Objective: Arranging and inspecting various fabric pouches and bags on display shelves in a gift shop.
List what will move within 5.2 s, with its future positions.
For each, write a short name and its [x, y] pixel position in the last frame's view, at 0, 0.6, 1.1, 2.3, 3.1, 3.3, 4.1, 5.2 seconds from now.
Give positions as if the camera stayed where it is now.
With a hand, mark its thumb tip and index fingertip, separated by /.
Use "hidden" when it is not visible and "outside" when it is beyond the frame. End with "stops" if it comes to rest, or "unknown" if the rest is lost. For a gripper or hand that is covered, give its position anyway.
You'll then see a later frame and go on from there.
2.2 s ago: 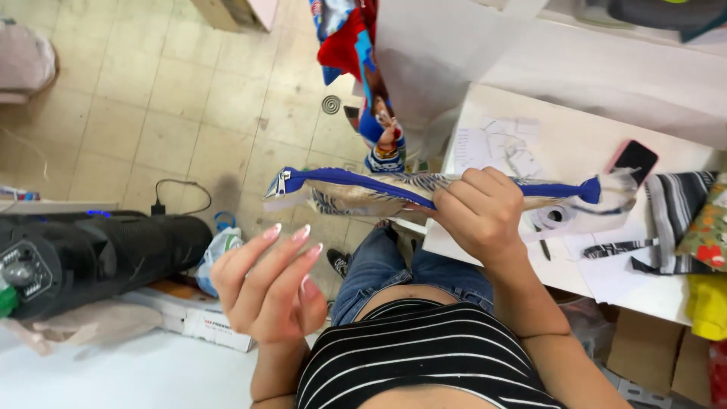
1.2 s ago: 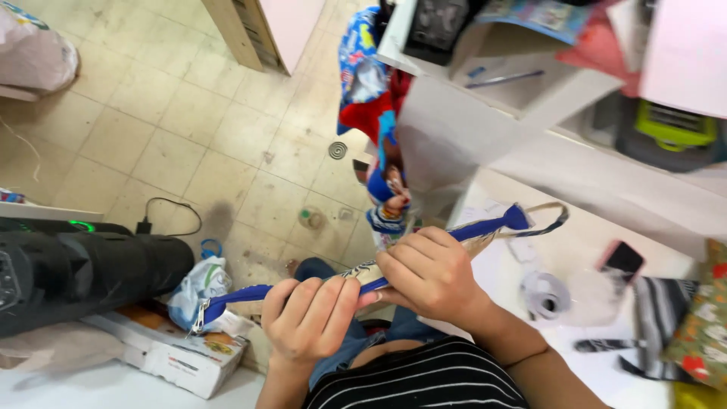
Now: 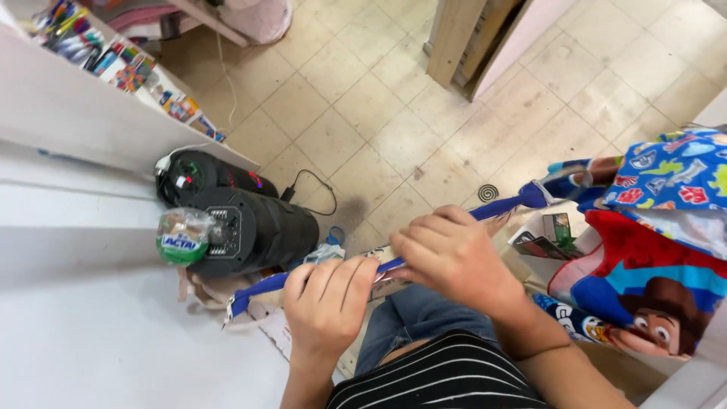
beige leaf-print pouch with blue zipper: [384, 266] [513, 67] outside outside outside outside outside outside
left hand: [368, 268]/[373, 262] [506, 49]/[507, 57] outside outside outside outside outside outside
right hand: [387, 276]/[396, 242] [522, 76]/[522, 89] outside outside outside outside outside outside

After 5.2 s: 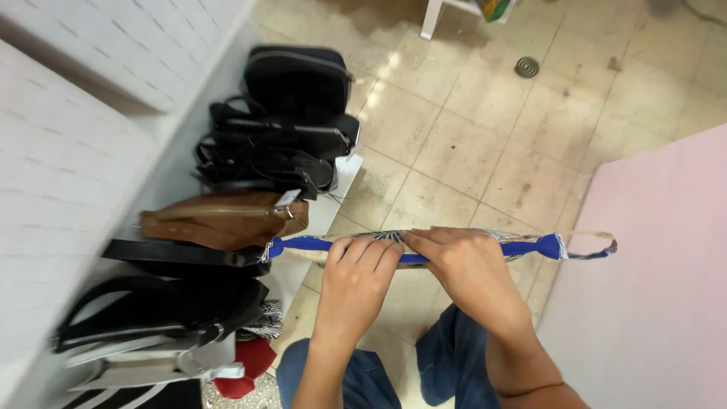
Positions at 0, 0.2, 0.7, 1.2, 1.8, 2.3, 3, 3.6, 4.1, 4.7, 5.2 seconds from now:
beige leaf-print pouch with blue zipper: [409, 248] [401, 250] [385, 242] [383, 245] [383, 246] [394, 246] outside hidden hidden hidden hidden
left hand: [389, 253]/[397, 249] [386, 252]/[392, 247] [372, 241]/[377, 236] [371, 243]/[375, 238] [373, 242]/[375, 240] [382, 242]/[386, 240] unknown
right hand: [424, 254]/[406, 237] [413, 254]/[398, 238] [395, 247]/[382, 237] [393, 249]/[381, 239] [392, 247]/[380, 236] [401, 241]/[394, 238] outside unknown

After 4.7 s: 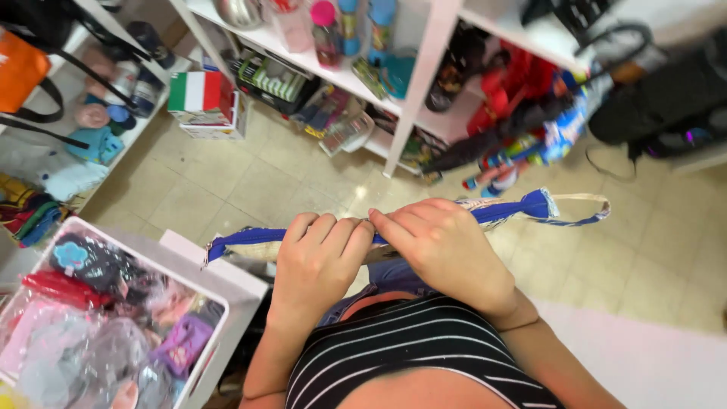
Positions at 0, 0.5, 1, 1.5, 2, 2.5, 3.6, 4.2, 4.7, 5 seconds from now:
beige leaf-print pouch with blue zipper: [378, 235] [261, 72] [90, 31] outside outside outside outside outside outside outside
left hand: [366, 222]/[360, 235] [215, 17]/[229, 39] outside outside outside outside outside outside outside outside
right hand: [388, 229]/[373, 219] [234, 21]/[224, 28] outside outside outside outside outside outside outside outside

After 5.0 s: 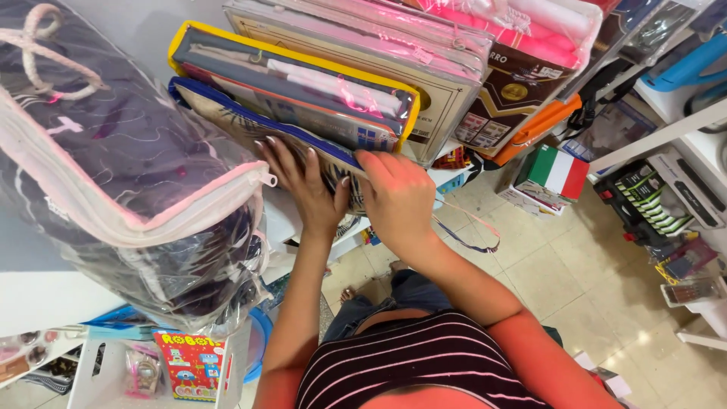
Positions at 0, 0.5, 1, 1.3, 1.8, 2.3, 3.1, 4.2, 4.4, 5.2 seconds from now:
beige leaf-print pouch with blue zipper: [286, 145] [287, 143] [284, 146] [291, 147] [287, 164] [287, 164] hidden hidden hidden hidden
left hand: [348, 181]/[314, 148] [348, 173]/[312, 139] [359, 184]/[338, 150] [365, 199]/[350, 157] [428, 231]/[431, 183] [611, 254]/[621, 214] outside outside outside outside
right hand: [362, 169]/[359, 157] [381, 184]/[382, 167] [368, 180]/[378, 165] [372, 191]/[392, 163] [415, 211]/[426, 183] [604, 250]/[624, 218] outside outside outside outside

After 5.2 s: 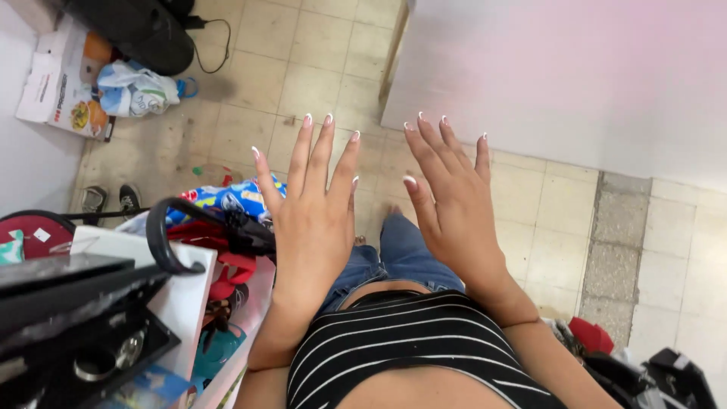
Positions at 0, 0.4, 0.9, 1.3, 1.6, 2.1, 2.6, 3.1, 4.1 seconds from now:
teal and white chevron pouch: [10, 248] [10, 248] [10, 248] [10, 248] [10, 248] [10, 248] [10, 248] [10, 248] [7, 271]
left hand: [347, 180]/[360, 142] [342, 27]/outside outside outside outside outside outside outside outside
right hand: [408, 175]/[406, 129] [343, 18]/outside outside outside outside outside outside outside outside

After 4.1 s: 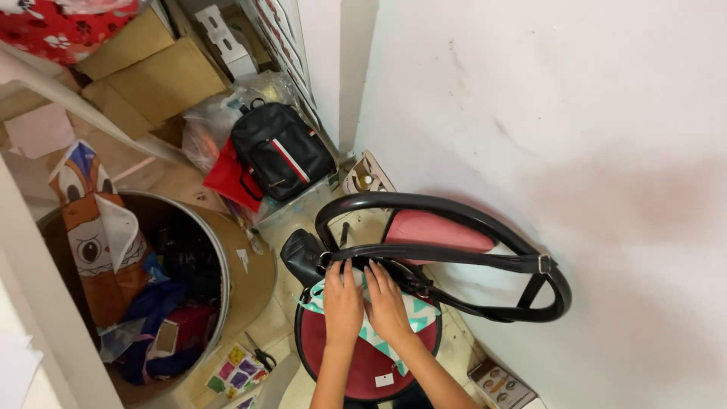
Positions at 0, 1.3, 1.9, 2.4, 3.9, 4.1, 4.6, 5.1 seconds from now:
teal and white chevron pouch: [369, 316] [398, 353] outside outside outside outside outside outside
left hand: [355, 283]/[347, 260] outside unknown
right hand: [363, 296]/[366, 268] outside unknown

